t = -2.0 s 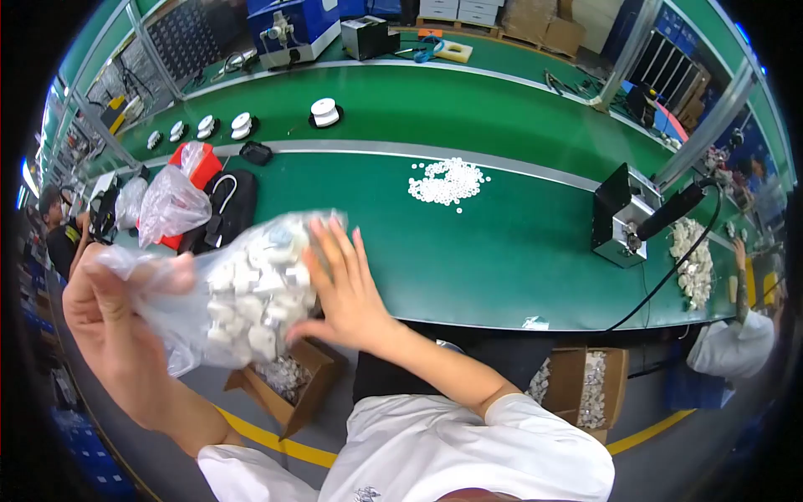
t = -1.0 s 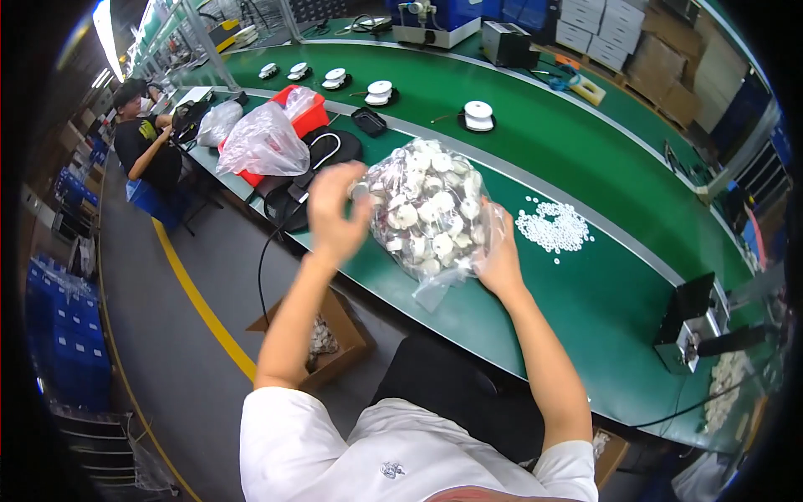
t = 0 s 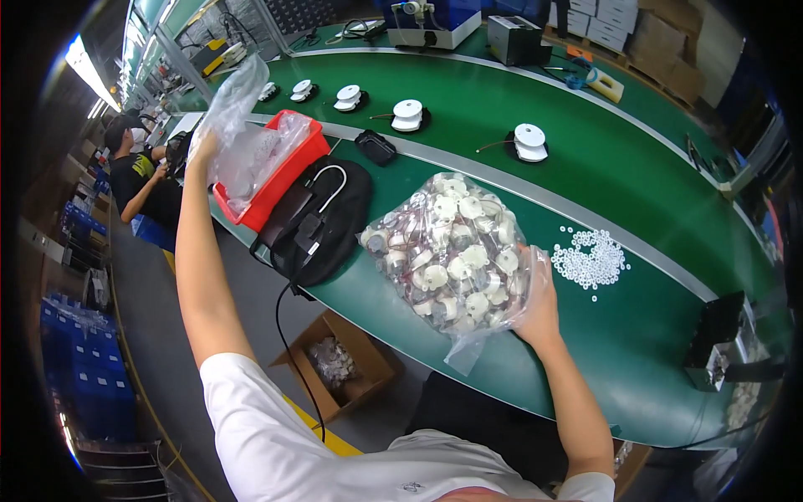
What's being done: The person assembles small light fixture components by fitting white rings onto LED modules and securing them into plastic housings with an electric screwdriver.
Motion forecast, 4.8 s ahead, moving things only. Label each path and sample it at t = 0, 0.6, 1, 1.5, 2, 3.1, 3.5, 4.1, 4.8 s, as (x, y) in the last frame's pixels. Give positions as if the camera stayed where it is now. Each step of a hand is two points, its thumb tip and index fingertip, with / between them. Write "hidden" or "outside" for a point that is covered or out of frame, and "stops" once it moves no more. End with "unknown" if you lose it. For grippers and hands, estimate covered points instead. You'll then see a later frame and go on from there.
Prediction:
translucent bag of white rings: (241, 136) (199, 76) (653, 299) (648, 436) (612, 386) (614, 413) (603, 409) (627, 418) (667, 472)
left hand: (212, 132)/(209, 127) (195, 29)/(198, 49) (546, 189)/(551, 161) (584, 412)/(598, 385) (512, 354)/(521, 342) (565, 414)/(567, 410) (551, 405)/(564, 403) (566, 383)/(588, 366) (649, 387)/(647, 387)
right hand: (512, 292)/(521, 244) (545, 277)/(560, 231) (581, 394)/(681, 299) (526, 497)/(537, 486) (569, 350)/(574, 344) (520, 314)/(546, 290) (515, 334)/(518, 306) (547, 343)/(545, 320) (614, 350)/(612, 345)

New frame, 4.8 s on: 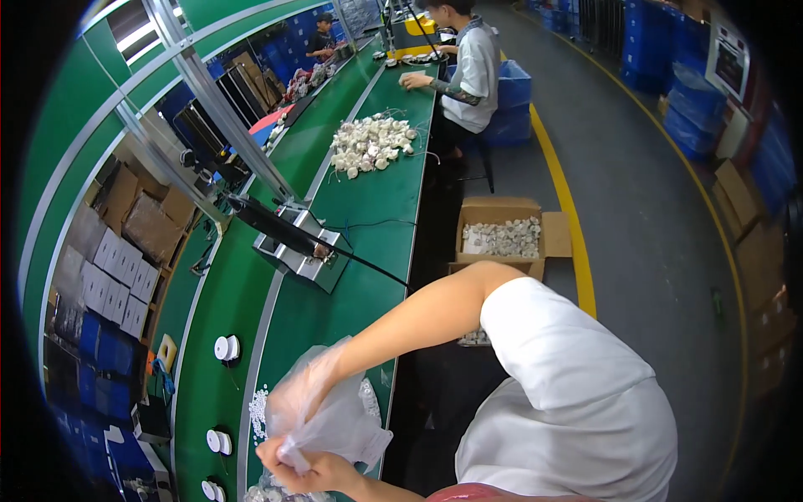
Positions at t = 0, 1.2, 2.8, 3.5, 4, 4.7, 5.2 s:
translucent bag of white rings: (329, 414) (378, 440) outside outside hidden outside outside
handful of white rings: hidden (297, 359) (275, 398) hidden hidden hidden hidden
white housing on black base: (218, 441) (218, 441) (218, 441) (218, 441) (232, 323) (269, 264) (269, 264)
left hand: (282, 441)/(284, 441) (356, 476)/(365, 470) unknown
right hand: (294, 433)/(299, 424) (288, 370)/(307, 371) (275, 400)/(263, 402) (232, 354)/(225, 334) (237, 319)/(237, 296) (255, 313)/(251, 314) (254, 310)/(250, 311)

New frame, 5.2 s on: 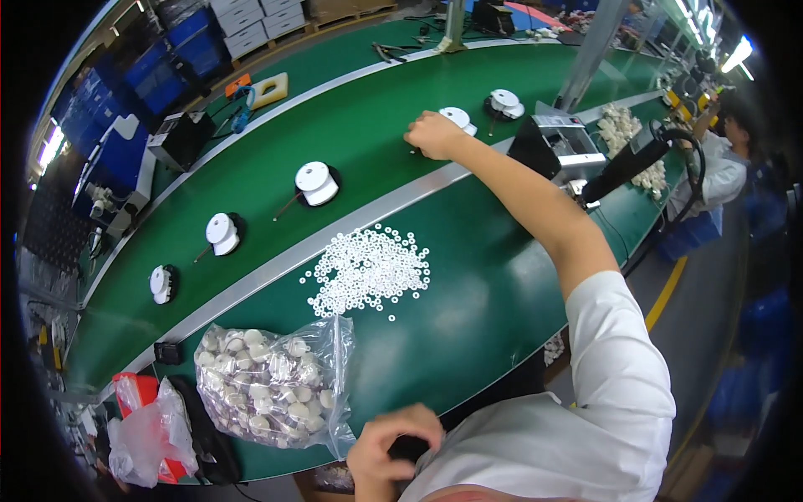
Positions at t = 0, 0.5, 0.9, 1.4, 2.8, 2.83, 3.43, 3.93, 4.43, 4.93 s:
left hand: (421, 457)/(429, 430) (347, 279)/(289, 263) (352, 275)/(307, 252) (354, 266)/(313, 243) (337, 308)/(303, 284) (335, 311)/(301, 287) (299, 367)/(282, 351) (285, 389)/(281, 381) (282, 362)/(272, 351) (270, 337)/(259, 336)
right hand: (422, 146)/(416, 142) (411, 155)/(405, 149) (420, 155)/(413, 152) (405, 164)/(404, 163) (394, 242)/(395, 234) (390, 244)/(390, 235) (442, 394)/(440, 386) (430, 373)/(437, 367) (425, 371)/(431, 363) (322, 416)/(327, 390)

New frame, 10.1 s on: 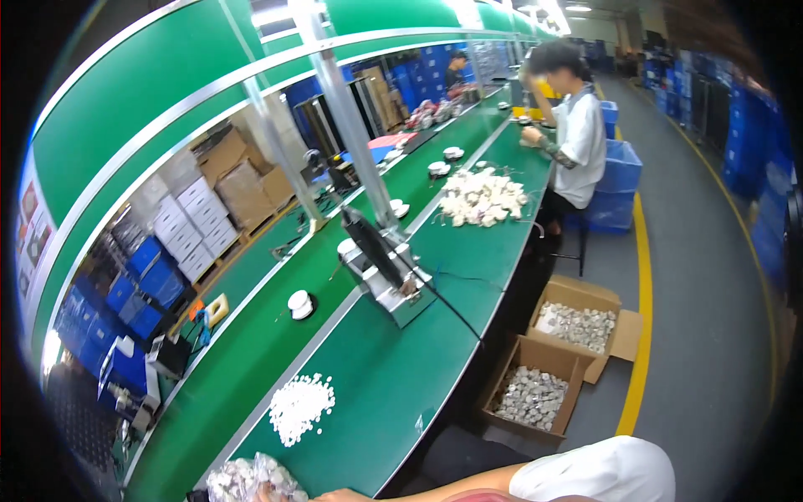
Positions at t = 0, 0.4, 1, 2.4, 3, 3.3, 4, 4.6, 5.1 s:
white module with red wire: hidden hidden (332, 385) (346, 353) (344, 358) (347, 360) (348, 366) (341, 368) (336, 365)
left hand: (288, 499)/(264, 485) (269, 490)/(254, 486) (359, 399)/(320, 379) (344, 375)/(337, 370) (343, 377)/(330, 363) (347, 378)/(331, 363) (351, 380)/(319, 354) (351, 379)/(312, 352) (351, 381)/(322, 357)
right hand: outside outside (321, 378)/(329, 388) (345, 350)/(342, 351) (341, 356)/(345, 353) (340, 355)/(349, 354) (341, 362)/(351, 360) (340, 371)/(341, 362) (341, 372)/(336, 366)

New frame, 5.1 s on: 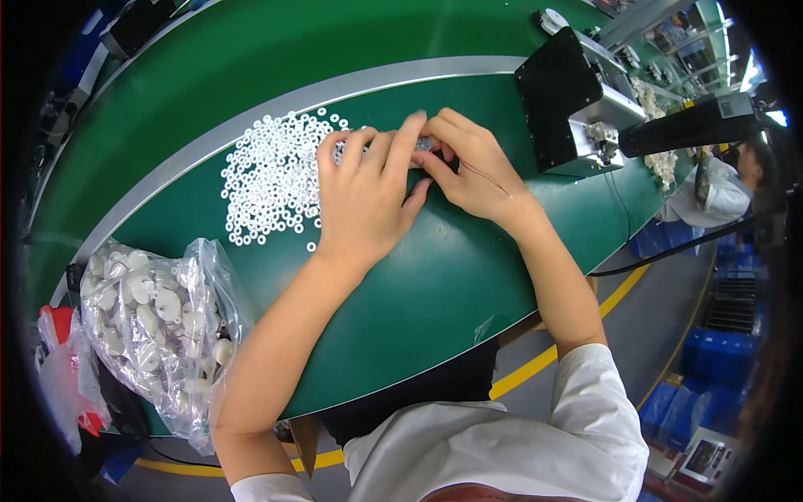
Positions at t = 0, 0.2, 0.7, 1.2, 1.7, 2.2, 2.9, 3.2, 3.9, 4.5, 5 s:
white module with red wire: (423, 144) (431, 146) (378, 171) (382, 169) (404, 192) (397, 209) (402, 218) (397, 217) (397, 226) (406, 228) (405, 233)
left hand: (418, 181)/(421, 118) (416, 183)/(420, 137) (395, 189)/(387, 161) (395, 196)/(387, 156) (407, 212)/(410, 177) (410, 219)/(404, 196) (412, 230)/(407, 204) (408, 232)/(404, 203) (407, 241)/(405, 212) (416, 241)/(413, 213) (415, 247)/(414, 218)
right hand: (419, 160)/(419, 143) (420, 154)/(415, 136) (375, 165)/(386, 148) (366, 167)/(377, 148) (400, 191)/(400, 186) (403, 383)/(406, 359) (407, 355)/(409, 337) (399, 350)/(405, 339) (407, 359)/(412, 334) (403, 347)/(409, 332) (403, 345)/(409, 331)

